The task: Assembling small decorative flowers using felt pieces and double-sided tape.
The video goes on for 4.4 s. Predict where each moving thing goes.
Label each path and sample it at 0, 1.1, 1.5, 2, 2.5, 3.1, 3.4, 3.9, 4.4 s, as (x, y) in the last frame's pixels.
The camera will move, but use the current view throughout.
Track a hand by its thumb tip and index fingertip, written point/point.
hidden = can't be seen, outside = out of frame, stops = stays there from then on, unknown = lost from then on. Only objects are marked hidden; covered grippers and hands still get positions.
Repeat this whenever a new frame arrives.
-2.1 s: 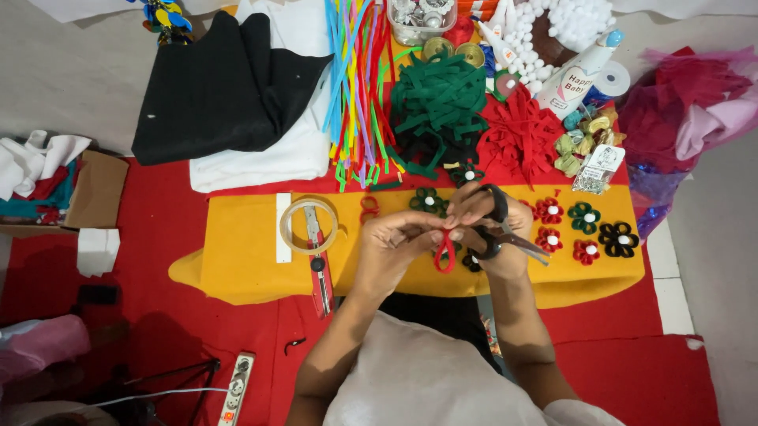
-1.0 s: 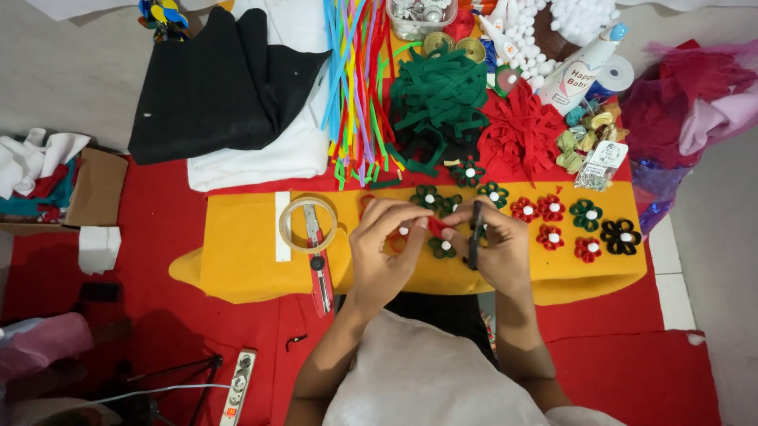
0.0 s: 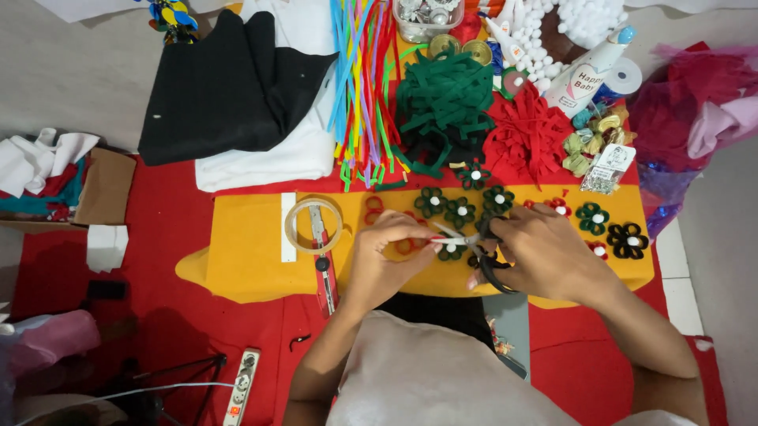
black-handled scissors: (473, 241) (483, 255) (488, 252) (522, 180) (525, 150) (511, 114) (521, 120) (452, 222) (453, 226)
roll of double-sided tape: (314, 226) (314, 226) (314, 226) (314, 226) (314, 226) (314, 226) (309, 218) (391, 227) (405, 236)
red felt strip loop: (435, 246) (437, 261) (438, 260) (410, 259) (384, 259) (350, 245) (363, 247) (393, 251) (411, 264)
left hand: (440, 248)/(438, 240) (445, 258)/(437, 248) (448, 258)/(443, 249) (420, 251)/(419, 245) (392, 252)/(392, 246) (350, 246)/(349, 237) (337, 247)/(336, 246) (399, 242)/(400, 233) (418, 250)/(419, 243)
right hand: (489, 273)/(504, 256) (502, 284)/(511, 272) (503, 273)/(524, 270) (516, 206)/(562, 208) (536, 190)/(561, 184) (517, 148)/(546, 117) (519, 155)/(544, 128) (464, 263)/(475, 211) (467, 263)/(480, 217)

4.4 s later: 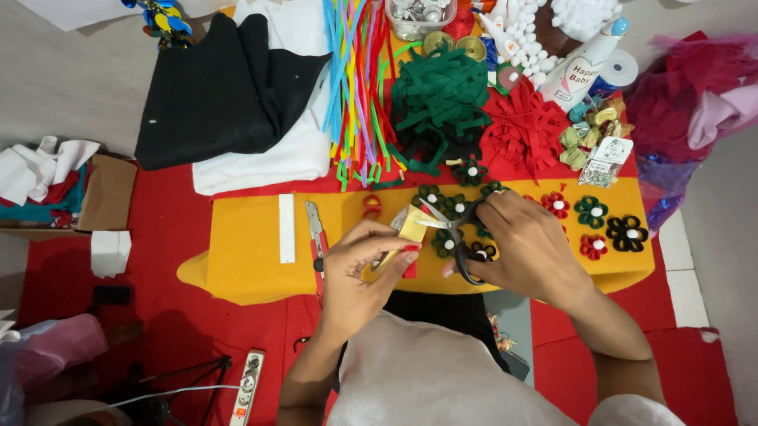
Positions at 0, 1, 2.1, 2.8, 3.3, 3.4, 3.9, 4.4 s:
black-handled scissors: (452, 225) (461, 226) (452, 248) (454, 252) (460, 235) (485, 246) (478, 242) (469, 243)
roll of double-sided tape: (400, 237) (397, 244) (329, 241) stops
red felt strip loop: (410, 264) (399, 270) (402, 263) (386, 238) (396, 240) (406, 247) (423, 269) (418, 263)
small piece of tape: hidden hidden (417, 242) (398, 224) (406, 227) (414, 231) (434, 246) (445, 261)
left hand: (417, 250)/(417, 243) (408, 261)/(409, 257) (410, 260)/(412, 254) (394, 228)/(398, 220) (400, 231)/(406, 223) (411, 240)/(412, 231) (433, 264)/(429, 258) (423, 259)/(427, 252)
right hand: (467, 261)/(479, 215) (473, 238)/(486, 235) (462, 264)/(477, 249) (465, 290)/(473, 235) (456, 268)/(477, 231) (447, 261)/(461, 236) (434, 247)/(448, 232) (442, 254)/(449, 237)

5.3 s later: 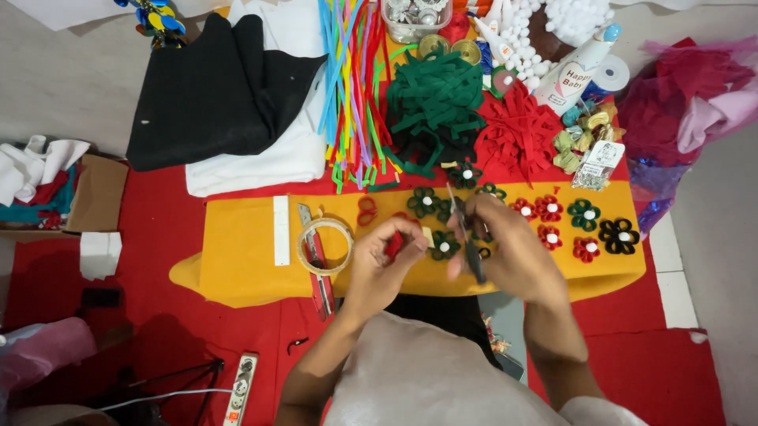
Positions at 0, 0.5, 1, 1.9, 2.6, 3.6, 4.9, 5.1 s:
black-handled scissors: (465, 233) (436, 261) (440, 259) (439, 266) (436, 271) (439, 269) (501, 142) (490, 126)
red felt strip loop: (394, 244) (390, 237) (392, 239) (391, 242) (389, 247) (388, 251) (371, 242) (380, 246)
small piece of tape: (428, 237) (424, 223) (429, 226) (429, 233) (425, 239) (419, 245) (403, 211) (415, 221)
left hand: (428, 241)/(428, 237) (426, 227)/(425, 227) (431, 232)/(429, 231) (435, 236)/(429, 240) (433, 244)/(426, 247) (425, 252)/(418, 257) (408, 234)/(410, 210) (411, 243)/(418, 221)
right hand: (435, 271)/(455, 224) (406, 290)/(435, 265) (414, 288)/(437, 274) (416, 286)/(440, 283) (408, 295)/(430, 294) (414, 291)/(429, 297) (499, 183)/(530, 152) (497, 154)/(521, 127)

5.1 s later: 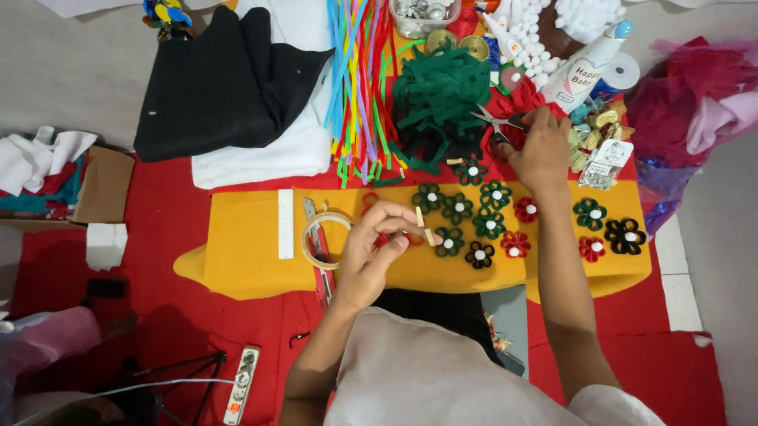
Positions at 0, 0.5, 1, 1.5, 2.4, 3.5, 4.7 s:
red felt strip loop: (384, 240) (395, 248) (403, 245) (411, 242) (428, 237) (438, 248) (431, 251)
small piece of tape: (419, 217) (437, 229) (441, 233) (449, 232) (460, 226) (445, 243) hidden
small piece of tape: (430, 237) (445, 249) (443, 249) (438, 237) (429, 217) (438, 220) (416, 207)
left hand: (414, 238)/(422, 217) (426, 247)/(438, 230) (410, 235)/(435, 232) (408, 229)/(429, 200) (434, 237)/(427, 236) (447, 256)/(431, 249) (437, 251)/(437, 246)
right hand: (502, 152)/(527, 124) (458, 198)/(449, 190) (440, 230)/(440, 223) (443, 246)/(463, 211) (460, 227)/(477, 223) (439, 244)/(450, 237) (438, 250)/(438, 243)

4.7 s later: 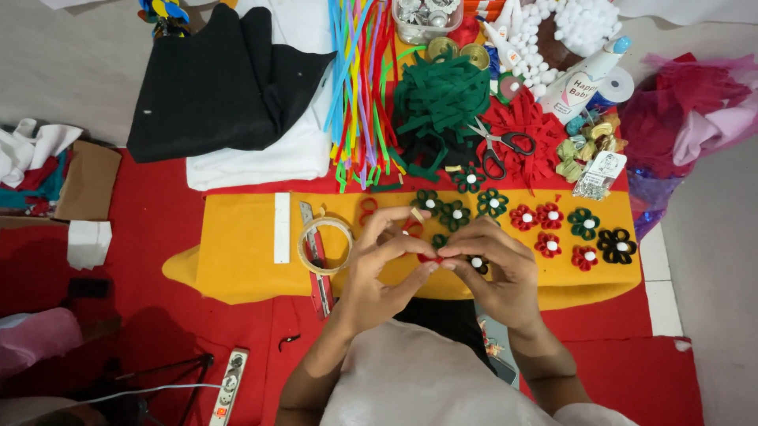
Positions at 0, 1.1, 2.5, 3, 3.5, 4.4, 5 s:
red felt strip loop: (431, 258) (433, 246) (417, 239) (403, 223) (402, 219) (370, 214) (375, 212)
small piece of tape: (417, 214) (410, 216) (391, 211) (370, 204) hidden hidden hidden
left hand: (437, 258)/(437, 254) (427, 239)/(432, 237) (409, 238)/(411, 234) (390, 229)/(389, 218) (364, 217)/(367, 209) (360, 215)/(356, 211) (360, 209)/(358, 206)
right hand: (438, 257)/(438, 250) (434, 242)/(434, 241) (425, 233)/(421, 230) (411, 219)/(412, 210) (412, 214)/(410, 206) (378, 212)/(382, 207) (380, 210)/(380, 209)

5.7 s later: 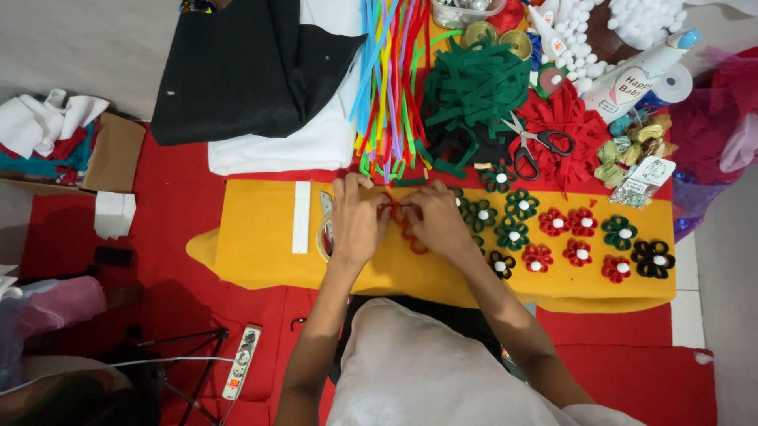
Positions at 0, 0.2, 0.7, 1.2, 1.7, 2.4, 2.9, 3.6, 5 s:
red felt strip loop: hidden hidden hidden hidden hidden (567, 155) (482, 228) (481, 317) (480, 319)
small piece of tape: hidden hidden hidden (417, 246) (408, 239) (394, 230) (417, 240) (461, 257) (467, 272)
left hand: (385, 209)/(386, 203) (384, 214)/(382, 198) (404, 254)/(396, 225) (414, 255)/(417, 238) (371, 261)/(376, 250) (400, 256)/(407, 243) (459, 225)/(458, 212) (479, 287)/(481, 281) (473, 301)/(481, 303)
right hand: (409, 211)/(402, 206) (417, 202)/(410, 196) (412, 234)/(409, 221) (459, 217)/(479, 217) (581, 149)/(586, 146) (584, 168)/(584, 157) (507, 234)/(514, 221) (490, 288)/(507, 286) (471, 265)/(470, 260)

